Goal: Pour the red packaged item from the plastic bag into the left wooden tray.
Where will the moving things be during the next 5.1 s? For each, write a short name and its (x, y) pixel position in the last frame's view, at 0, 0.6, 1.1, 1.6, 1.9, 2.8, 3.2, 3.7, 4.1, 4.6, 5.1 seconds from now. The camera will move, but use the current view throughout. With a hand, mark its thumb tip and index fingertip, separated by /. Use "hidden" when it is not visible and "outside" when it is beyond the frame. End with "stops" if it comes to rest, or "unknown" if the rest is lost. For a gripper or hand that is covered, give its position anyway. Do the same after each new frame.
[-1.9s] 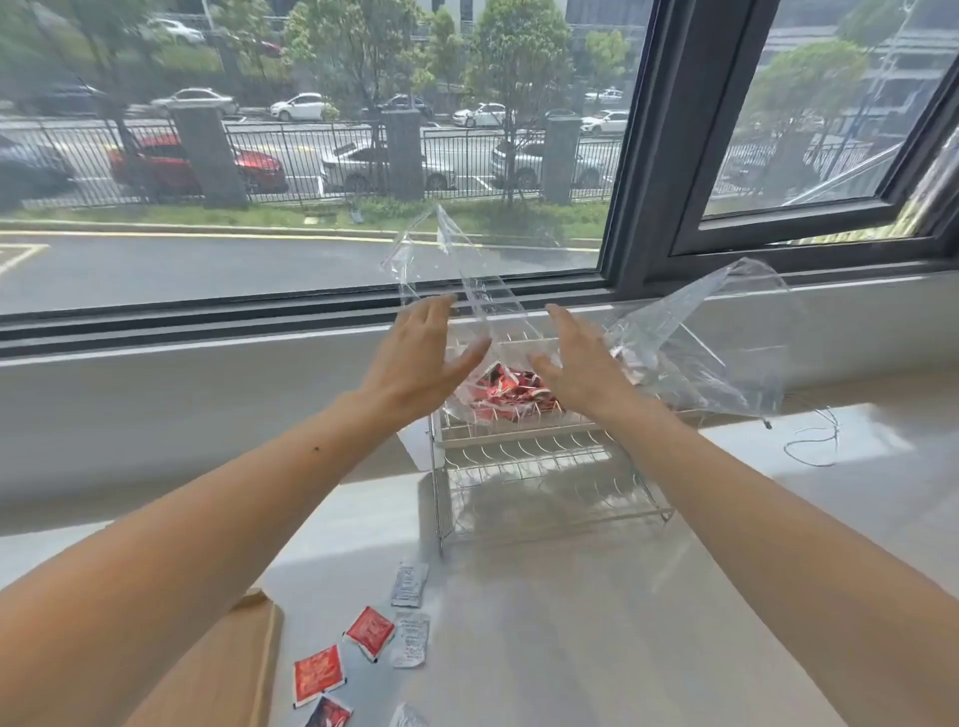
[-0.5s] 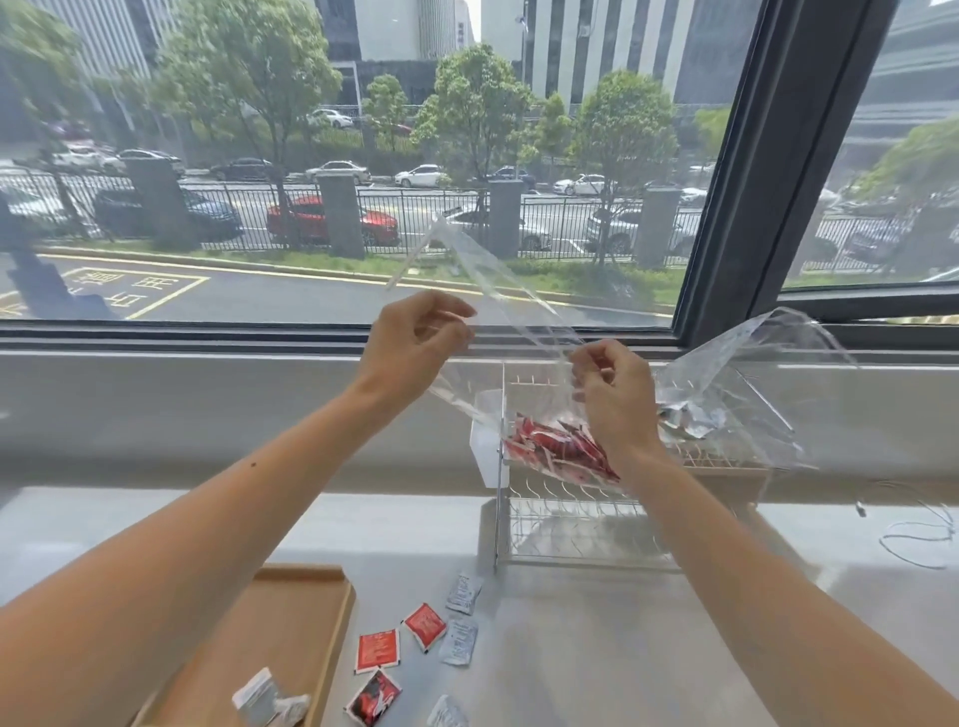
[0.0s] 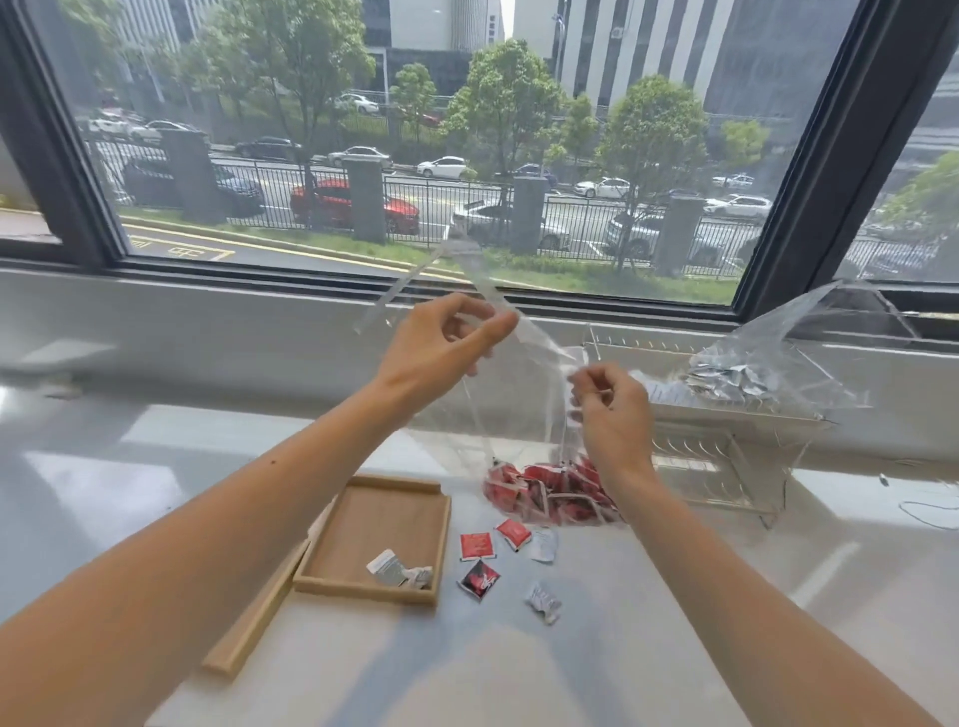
clear plastic bag (red packets' bag): (517, 405) (228, 599) (172, 595) (191, 518) (210, 533) (165, 561) (196, 552) (206, 539) (191, 520) (192, 518) (203, 512)
bunch of red packets: (547, 492) (287, 698) (227, 681) (237, 573) (260, 594) (250, 580) (285, 558) (296, 543) (280, 530) (271, 524) (262, 526)
left hand: (503, 314)/(487, 327) (168, 424)/(175, 438) (144, 420)/(164, 440) (163, 407)/(171, 429) (161, 423)/(167, 438) (70, 480)/(79, 488) (87, 486)/(107, 489) (80, 465)/(102, 472) (73, 465)/(95, 462) (71, 467)/(95, 457) (76, 480)/(102, 491)
right hand: (568, 379)/(560, 387) (310, 553)/(301, 567) (256, 575)/(248, 586) (310, 546)/(299, 565) (293, 561)/(281, 596) (329, 544)/(318, 549) (346, 521)/(336, 531) (348, 494)/(343, 512) (338, 486)/(329, 507) (343, 482)/(333, 495) (332, 464)/(326, 479)

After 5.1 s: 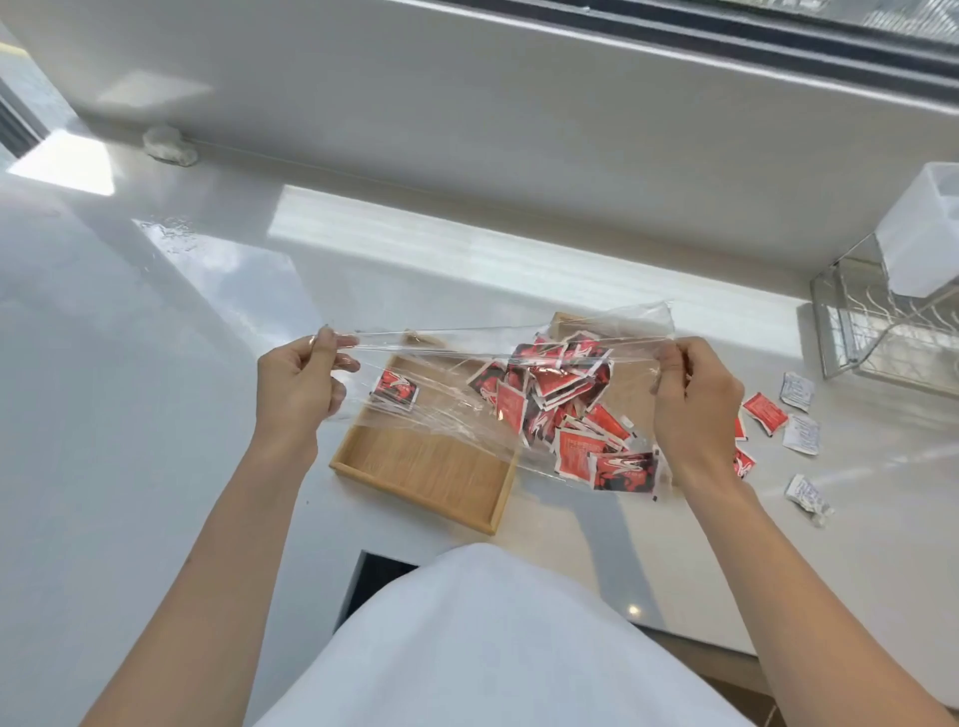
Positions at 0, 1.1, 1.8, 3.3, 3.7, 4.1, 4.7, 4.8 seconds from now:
clear plastic bag (red packets' bag): (506, 393) (529, 374) (558, 374) (551, 342) (543, 348) (540, 342) (520, 341) (514, 342)
bunch of red packets: (562, 409) (518, 399) (480, 414) (466, 408) (469, 409) (457, 413) (451, 415) (449, 415)
left hand: (325, 325)/(355, 340) (346, 322)/(371, 329) (381, 312)/(404, 315) (353, 368)/(384, 363) (356, 370)/(385, 367) (353, 368)/(381, 362) (349, 391)/(374, 384) (348, 394)/(373, 386)
right hand: (671, 343)/(655, 362) (692, 327)/(675, 347) (750, 326)/(725, 338) (671, 264)/(677, 280) (655, 243)/(659, 247) (662, 237)/(663, 245) (579, 224)/(583, 237) (575, 221)/(583, 234)

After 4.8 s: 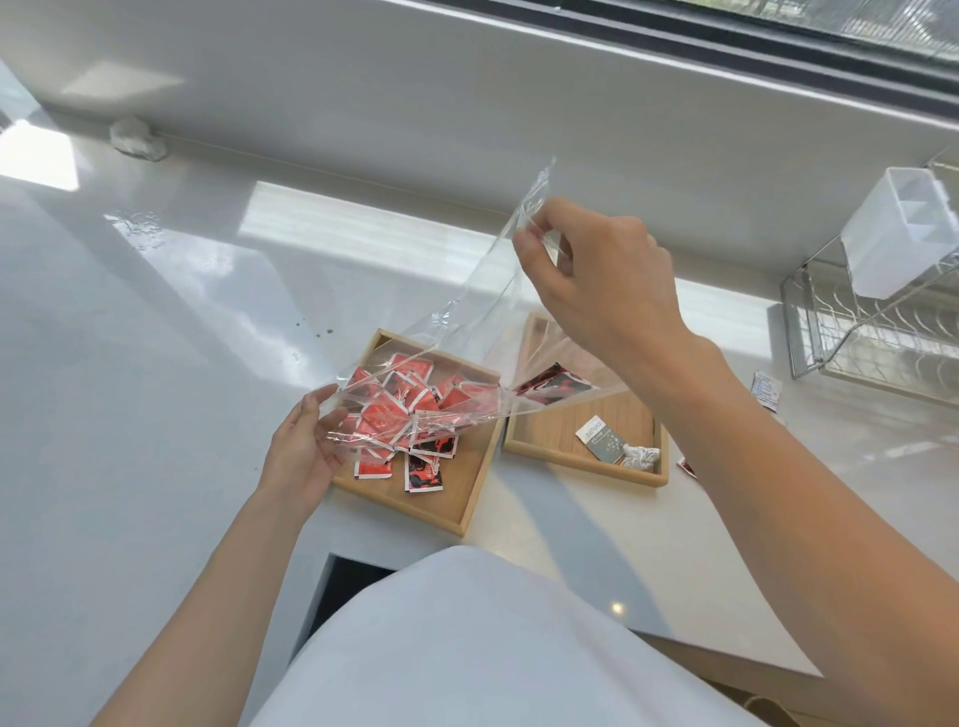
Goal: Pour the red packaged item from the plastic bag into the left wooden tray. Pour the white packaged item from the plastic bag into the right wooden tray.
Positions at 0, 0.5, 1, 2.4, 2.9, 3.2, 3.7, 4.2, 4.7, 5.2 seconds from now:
clear plastic bag (red packets' bag): (477, 342) (474, 337) (487, 330) (529, 311) (531, 289) (526, 308) (528, 336) (556, 309) (627, 284) (754, 196)
left hand: (312, 394)/(339, 386) (310, 393)/(338, 384) (318, 384)/(344, 377) (333, 370)/(350, 366) (350, 385)/(353, 380) (333, 373)/(336, 371) (341, 350)/(338, 343) (512, 283)/(500, 243) (569, 270)/(558, 267) (649, 178)/(641, 183)
right hand: (528, 220)/(538, 234) (518, 228)/(527, 243) (543, 214)/(549, 229) (632, 291)/(632, 269) (652, 278)/(649, 262) (659, 294)/(656, 272) (684, 341)/(680, 307) (693, 298)/(700, 256) (846, 223)/(826, 205) (808, 256)/(773, 252)

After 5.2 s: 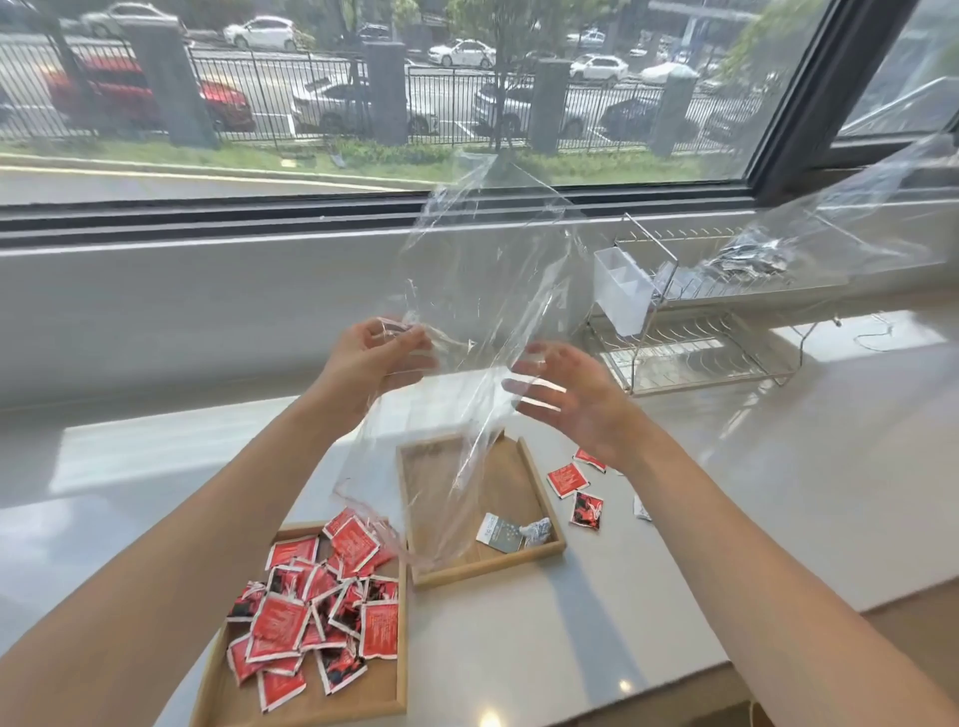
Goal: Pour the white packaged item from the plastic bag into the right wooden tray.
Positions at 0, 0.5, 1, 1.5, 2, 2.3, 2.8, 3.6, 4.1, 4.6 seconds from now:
clear plastic bag (red packets' bag): (468, 345) (481, 332) (460, 348) (441, 354) (425, 373) (421, 398) stops
left hand: (421, 331)/(418, 335) (404, 317)/(396, 319) (396, 324)/(380, 327) (371, 321)/(383, 306) (357, 322)/(379, 311) (367, 348)/(377, 340) (426, 385)/(409, 365) (416, 401)/(397, 381) (455, 360)/(441, 348) (579, 309)/(561, 288)
right hand: (541, 351)/(526, 351) (584, 341)/(589, 330) (538, 370)/(549, 361) (508, 386)/(508, 390) (460, 413)/(457, 418) (456, 408)/(451, 427) (451, 361)/(456, 357) (455, 390)/(455, 367) (491, 349)/(495, 328) (619, 311)/(626, 281)

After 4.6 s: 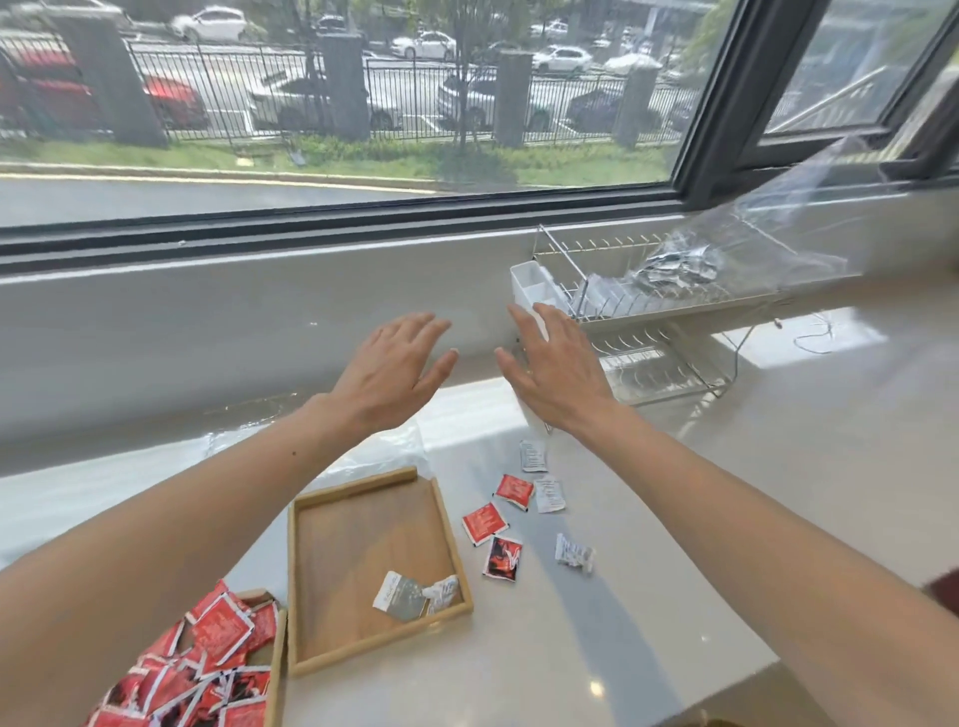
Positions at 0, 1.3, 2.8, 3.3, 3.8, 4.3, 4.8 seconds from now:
clear plastic bag (white packets' bag): (742, 232) (742, 232) (721, 189) (621, 319) (471, 441) (422, 504) (375, 543)
bunch of white and grey packets: (677, 270) (677, 270) (685, 286) (592, 410) (495, 527) (436, 560) (399, 617)
left hand: (452, 353)/(443, 323) (829, 234)/(782, 168) (765, 77)/(787, 57) (634, 225)/(655, 219) (397, 421)/(388, 393) (387, 449)/(361, 420) (377, 495)/(353, 454)
right hand: (504, 350)/(518, 311) (880, 237)/(931, 205) outside/(943, 88) (836, 261)/(812, 263) (607, 444)/(586, 447) (495, 533)/(469, 538) (401, 661)/(374, 648)

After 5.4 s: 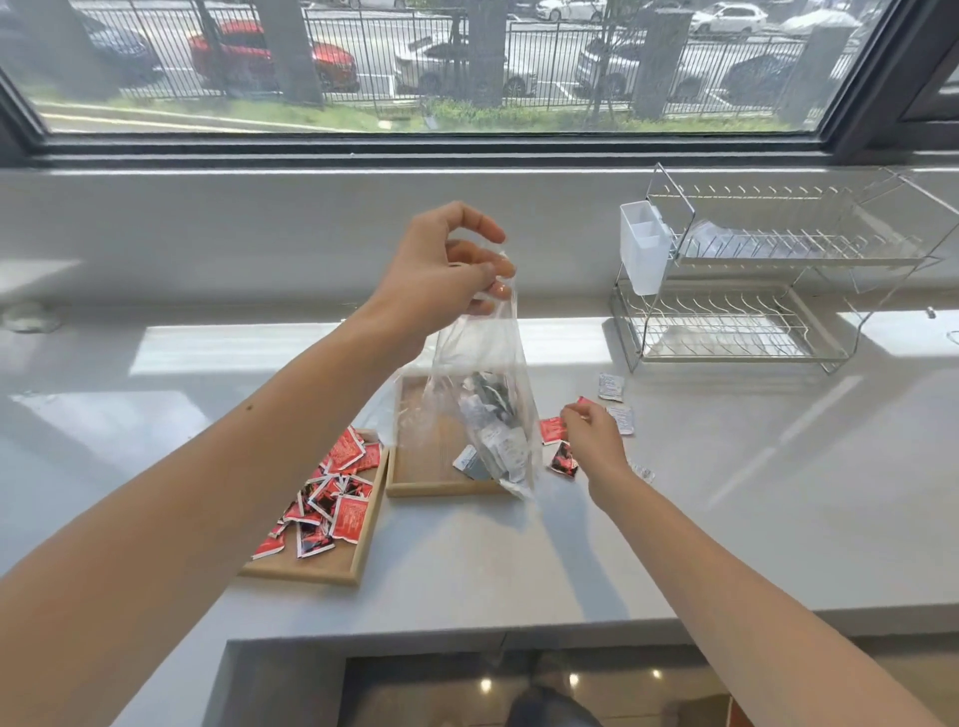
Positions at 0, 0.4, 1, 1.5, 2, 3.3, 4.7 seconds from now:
clear plastic bag (white packets' bag): (477, 387) (496, 386) (521, 388) (519, 396) (502, 383) (512, 355) (521, 335)
bunch of white and grey packets: (494, 427) (524, 445) (590, 409) (585, 406) (544, 397) (507, 385) (499, 378)
left hand: (486, 273)/(495, 243) (543, 247)/(548, 223) (459, 276)/(449, 286) (409, 329)/(408, 325) (376, 341)/(378, 333) (387, 331)/(390, 322) (391, 359)/(391, 350)
right hand: (563, 416)/(558, 418) (518, 425)/(516, 448) (597, 402)/(595, 402) (621, 373)/(619, 378) (612, 351)/(605, 359) (635, 314)/(629, 320) (629, 272)/(623, 276)

